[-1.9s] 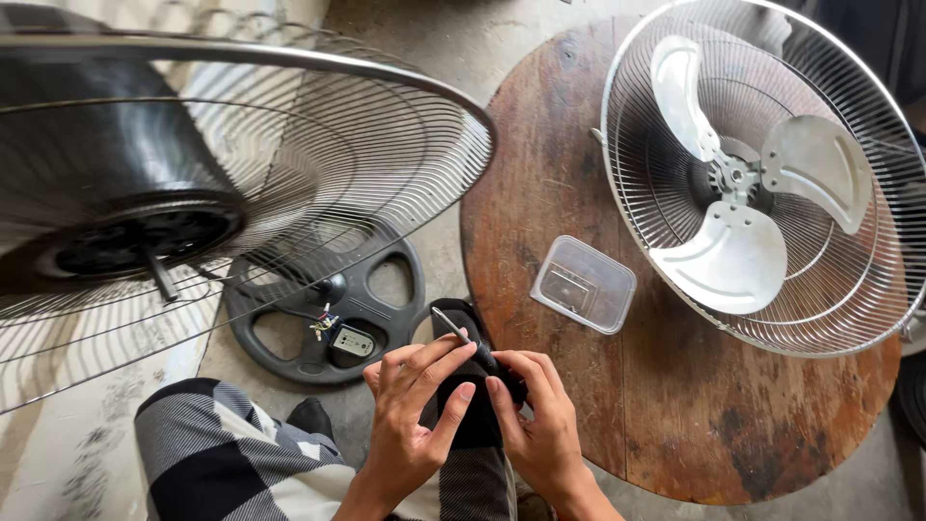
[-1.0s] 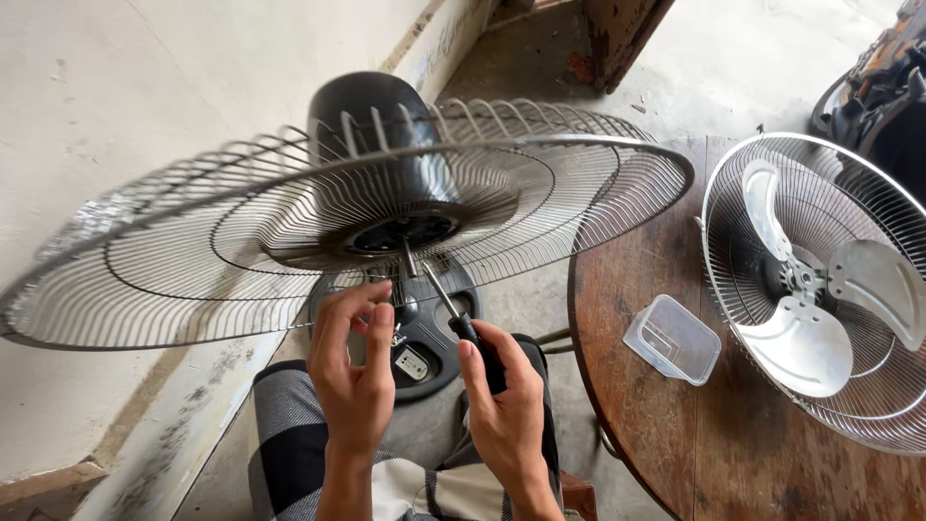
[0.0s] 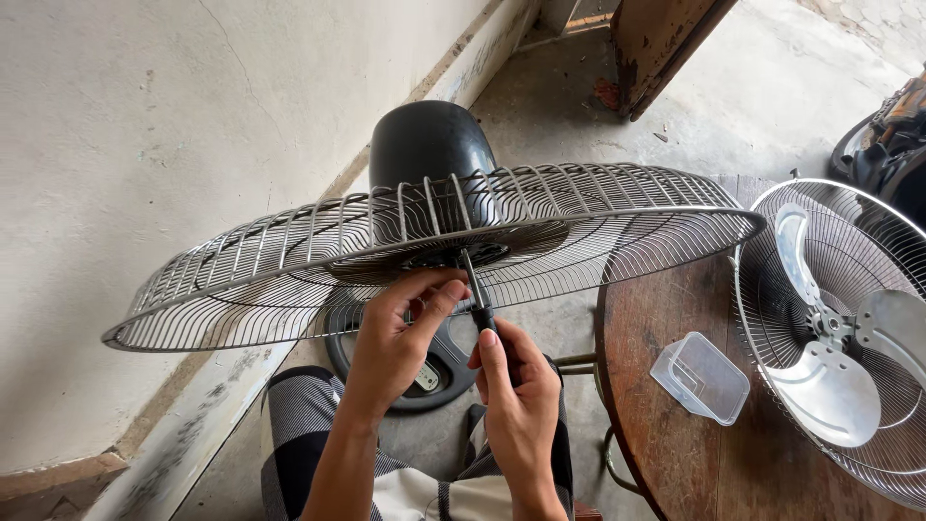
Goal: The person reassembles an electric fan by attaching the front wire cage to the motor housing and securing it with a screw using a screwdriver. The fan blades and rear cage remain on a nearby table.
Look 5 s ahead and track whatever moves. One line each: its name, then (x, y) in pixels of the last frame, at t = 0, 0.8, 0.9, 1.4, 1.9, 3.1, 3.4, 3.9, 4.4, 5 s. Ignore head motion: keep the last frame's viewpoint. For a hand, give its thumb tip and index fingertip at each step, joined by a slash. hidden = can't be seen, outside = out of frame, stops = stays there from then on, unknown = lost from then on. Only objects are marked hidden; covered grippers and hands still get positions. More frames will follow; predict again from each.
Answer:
left hand: (455, 289)/(464, 279) (471, 317)/(476, 299) (471, 316)/(474, 299) (476, 312)/(472, 303) (470, 316)/(480, 291) (465, 311)/(480, 295) (466, 314)/(475, 298) (471, 311)/(471, 304) (466, 307)/(484, 295) (469, 307)/(479, 297)
right hand: (486, 338)/(476, 321) (499, 330)/(466, 340) (500, 330)/(467, 343) (475, 378)/(480, 357) (487, 369)/(471, 354) (489, 373)/(465, 393) (493, 373)/(464, 399) (481, 382)/(468, 395) (490, 376)/(463, 399) (482, 381)/(461, 398)

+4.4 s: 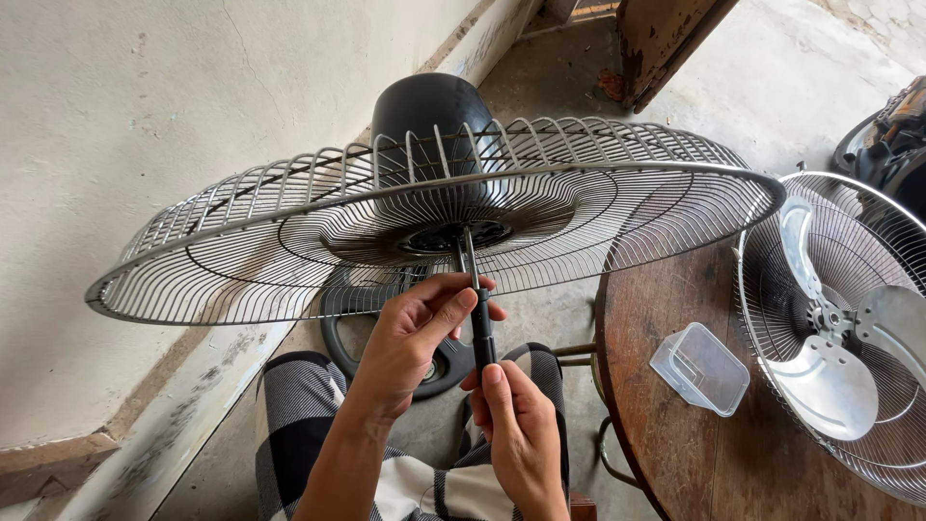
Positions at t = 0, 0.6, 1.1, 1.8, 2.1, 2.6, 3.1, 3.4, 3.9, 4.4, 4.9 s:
right hand: (493, 367)/(465, 390) (485, 372)/(464, 389) (508, 367)/(465, 392) (492, 372)/(467, 393) (501, 371)/(466, 394) (508, 369)/(470, 393) (491, 376)/(478, 390) (499, 375)/(474, 395) (507, 375)/(471, 400) (510, 374)/(471, 404) (511, 371)/(475, 410)

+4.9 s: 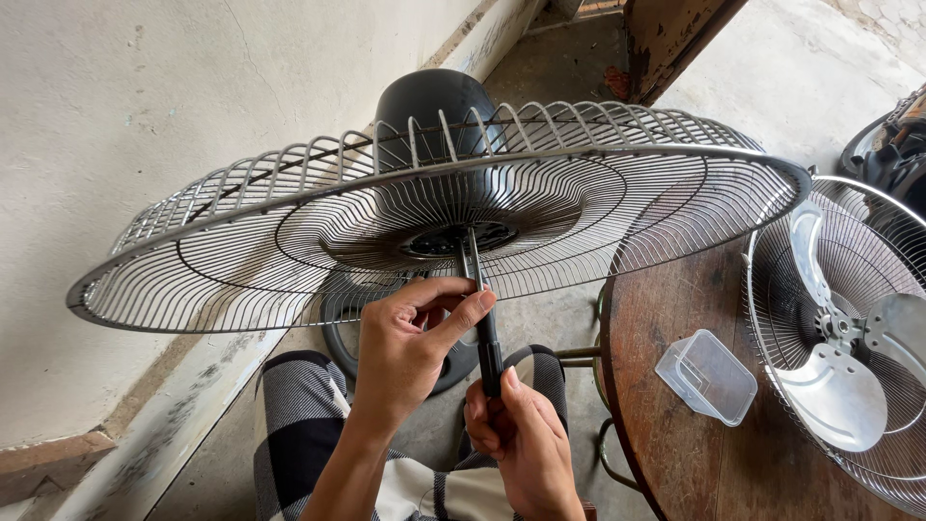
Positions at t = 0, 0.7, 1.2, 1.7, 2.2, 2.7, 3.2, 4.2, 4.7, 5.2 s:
black-handled screwdriver: (486, 320) (482, 317) (486, 317) (487, 319) (486, 316) (484, 314) (482, 308) (491, 303) (522, 292) (523, 289)
round wire fan cage: (443, 219) (443, 219) (443, 219) (443, 219) (443, 219) (443, 219) (443, 219) (443, 206) (459, 226) (464, 219)
left hand: (484, 302)/(483, 300) (479, 293)/(484, 290) (485, 296)/(491, 288) (477, 291)/(504, 293) (481, 290)/(497, 289) (482, 284)/(496, 284) (473, 279)/(492, 281) (449, 281)/(457, 257) (453, 302)/(477, 262) (439, 295)/(479, 255)
right hand: (515, 373)/(478, 412) (486, 377)/(476, 385) (512, 370)/(474, 395) (514, 370)/(476, 399) (516, 365)/(477, 401) (494, 370)/(474, 388) (496, 360)/(469, 388) (507, 327)/(479, 349) (526, 308)/(530, 308) (530, 302)/(521, 317)

